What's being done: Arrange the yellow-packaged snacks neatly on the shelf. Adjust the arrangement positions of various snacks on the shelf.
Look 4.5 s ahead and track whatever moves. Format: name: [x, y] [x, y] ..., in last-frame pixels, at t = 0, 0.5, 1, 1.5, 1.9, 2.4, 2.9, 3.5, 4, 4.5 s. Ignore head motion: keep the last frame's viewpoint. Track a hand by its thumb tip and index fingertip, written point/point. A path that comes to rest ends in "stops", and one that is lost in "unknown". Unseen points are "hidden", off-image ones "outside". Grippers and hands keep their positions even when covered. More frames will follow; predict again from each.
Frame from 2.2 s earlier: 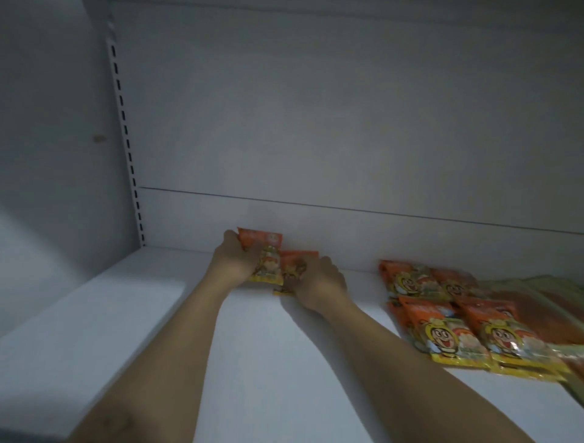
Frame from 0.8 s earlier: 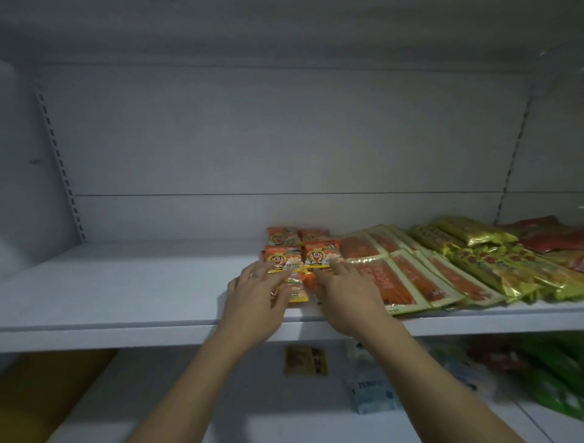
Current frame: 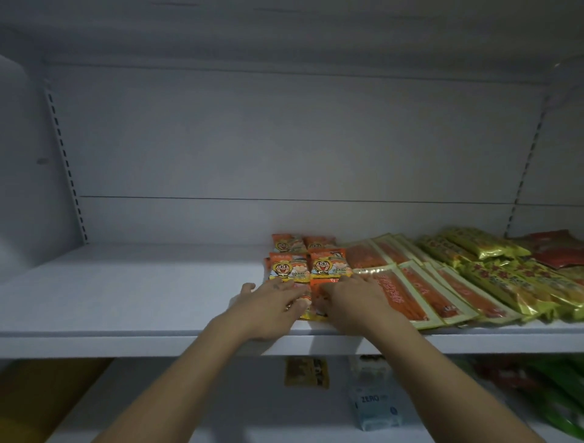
orange and yellow cartoon snack bag: [324, 297] [340, 301] [340, 301] [340, 301] [331, 298] [329, 297] [338, 299] stops
left hand: [304, 296]/[307, 280] [298, 266]/[288, 254] [304, 268]/[302, 251] [295, 289]/[286, 284] [303, 292]/[305, 275] [305, 298]/[307, 281] [325, 302]/[326, 282] [336, 293]/[336, 271] [354, 295]/[350, 269] [496, 288]/[475, 261]
right hand: [314, 298]/[322, 292] [320, 262]/[329, 256] [317, 258]/[317, 247] [328, 285]/[318, 275] [342, 296]/[321, 283] [345, 296]/[329, 290] [346, 293]/[344, 278] [375, 291]/[375, 268] [378, 293]/[377, 266] [516, 290]/[507, 258]

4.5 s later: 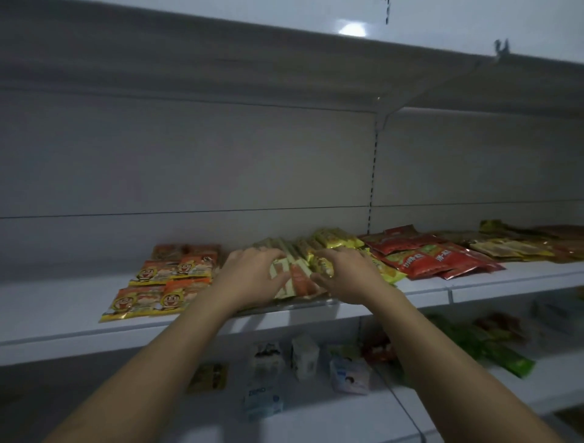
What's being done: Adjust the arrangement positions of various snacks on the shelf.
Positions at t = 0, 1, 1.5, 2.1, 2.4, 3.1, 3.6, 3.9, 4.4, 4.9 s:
left hand: [290, 269]/[287, 251] [369, 285]/[354, 271] [367, 276]/[345, 258] [194, 267]/[184, 253] [161, 254]/[158, 241] [177, 266]/[186, 250] [169, 280]/[178, 265] [167, 282]/[177, 266] [160, 269]/[169, 254] [149, 312]/[168, 285]
right hand: [309, 270]/[314, 247] [380, 270]/[379, 272] [376, 264]/[378, 252] [222, 263]/[229, 252] [198, 258]/[202, 238] [196, 271]/[199, 248] [187, 278]/[186, 261] [187, 278]/[185, 264] [184, 268]/[183, 250] [178, 309]/[172, 286]

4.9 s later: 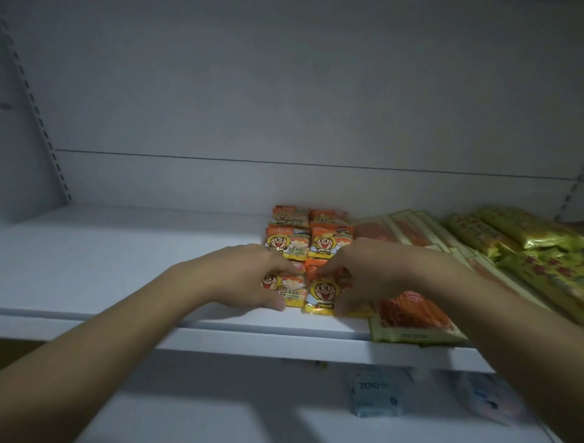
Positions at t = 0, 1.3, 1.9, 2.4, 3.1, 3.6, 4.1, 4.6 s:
long pale-edged red spicy strip packet: [519, 297] [519, 297] [518, 298] [523, 305] [541, 309] [543, 314] [531, 310] [537, 312]
left hand: [288, 303]/[304, 266] [414, 237]/[395, 227] [515, 317]/[474, 257] [513, 344]/[488, 285] [528, 350]/[494, 269] [528, 348]/[489, 283] [545, 354]/[492, 285] [518, 342]/[463, 280]
right hand: [328, 309]/[309, 268] [435, 236]/[441, 240] [477, 251]/[487, 257] [491, 272]/[501, 282] [468, 284]/[501, 290] [480, 288]/[504, 297] [490, 282]/[517, 295] [490, 289]/[501, 291]

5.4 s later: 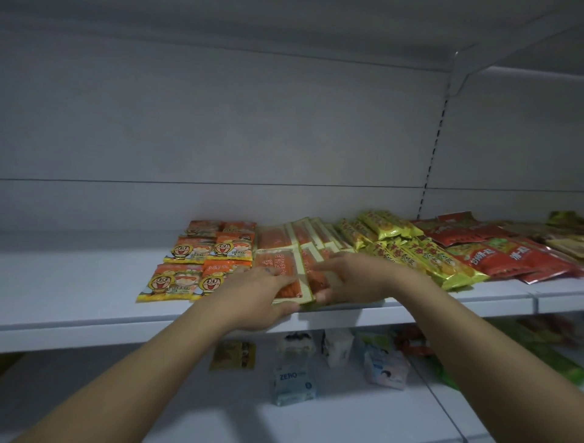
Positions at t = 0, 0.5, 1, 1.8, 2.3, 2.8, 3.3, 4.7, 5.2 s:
left hand: [299, 303]/[296, 272] [308, 305]/[298, 274] [365, 257]/[348, 235] [379, 219]/[357, 230] [389, 219]/[371, 230] [395, 218]/[364, 217] [420, 256]/[394, 248] [469, 229]/[440, 224] [479, 228]/[446, 223]
right hand: [312, 298]/[305, 264] [317, 299]/[315, 259] [375, 242]/[369, 222] [397, 220]/[400, 232] [399, 220]/[404, 231] [412, 215]/[418, 221] [439, 255]/[431, 249] [486, 221]/[474, 212] [511, 221]/[504, 218]

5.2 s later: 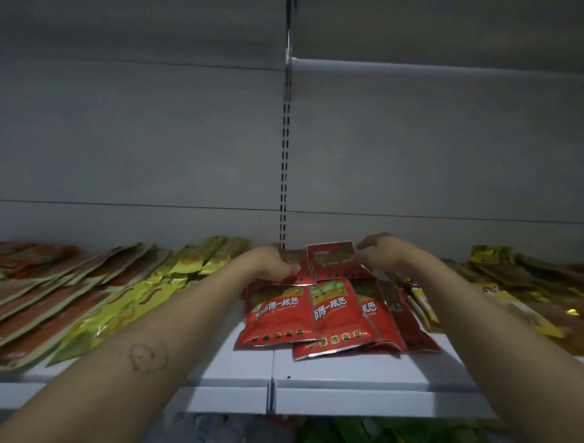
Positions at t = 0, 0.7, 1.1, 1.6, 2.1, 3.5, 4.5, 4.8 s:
left hand: [301, 265]/[280, 256] [313, 258]/[293, 261] [311, 254]/[283, 243] [356, 304]/[319, 288] [326, 315]/[316, 283] [395, 284]/[383, 268] [427, 271]/[411, 263] [438, 267]/[419, 260]
right hand: [350, 258]/[356, 253] [343, 264]/[348, 266] [345, 257]/[352, 259] [356, 293]/[371, 294] [360, 308]/[358, 294] [425, 277]/[412, 266] [449, 273]/[439, 266] [453, 272]/[442, 267]

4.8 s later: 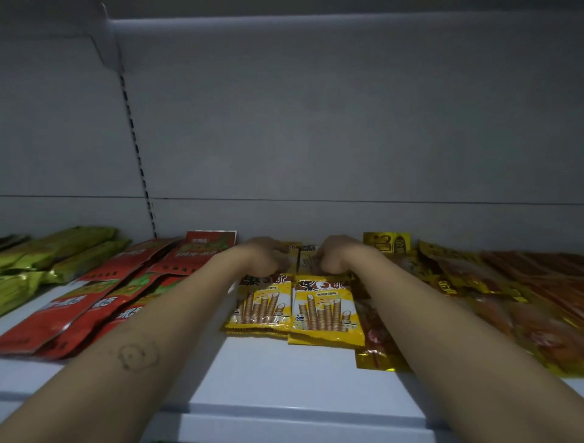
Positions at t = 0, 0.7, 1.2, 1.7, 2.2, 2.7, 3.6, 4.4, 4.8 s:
gold-edged clear snack pouch: [461, 266] [461, 266] [461, 266] [461, 266] [448, 265] [436, 261] [450, 258] [466, 265] [466, 265]
left hand: [294, 259]/[288, 250] [268, 338]/[282, 291] [269, 333]/[280, 290] [325, 314]/[329, 271] [407, 271]/[389, 251] [409, 270]/[381, 261] [415, 270]/[396, 252] [422, 353]/[447, 313] [487, 351]/[467, 312]
right hand: [321, 264]/[321, 257] [304, 337]/[301, 290] [301, 329]/[302, 284] [342, 325]/[336, 269] [466, 276]/[458, 246] [447, 272]/[433, 257] [476, 261]/[457, 246] [452, 344]/[428, 305] [486, 331]/[464, 300]

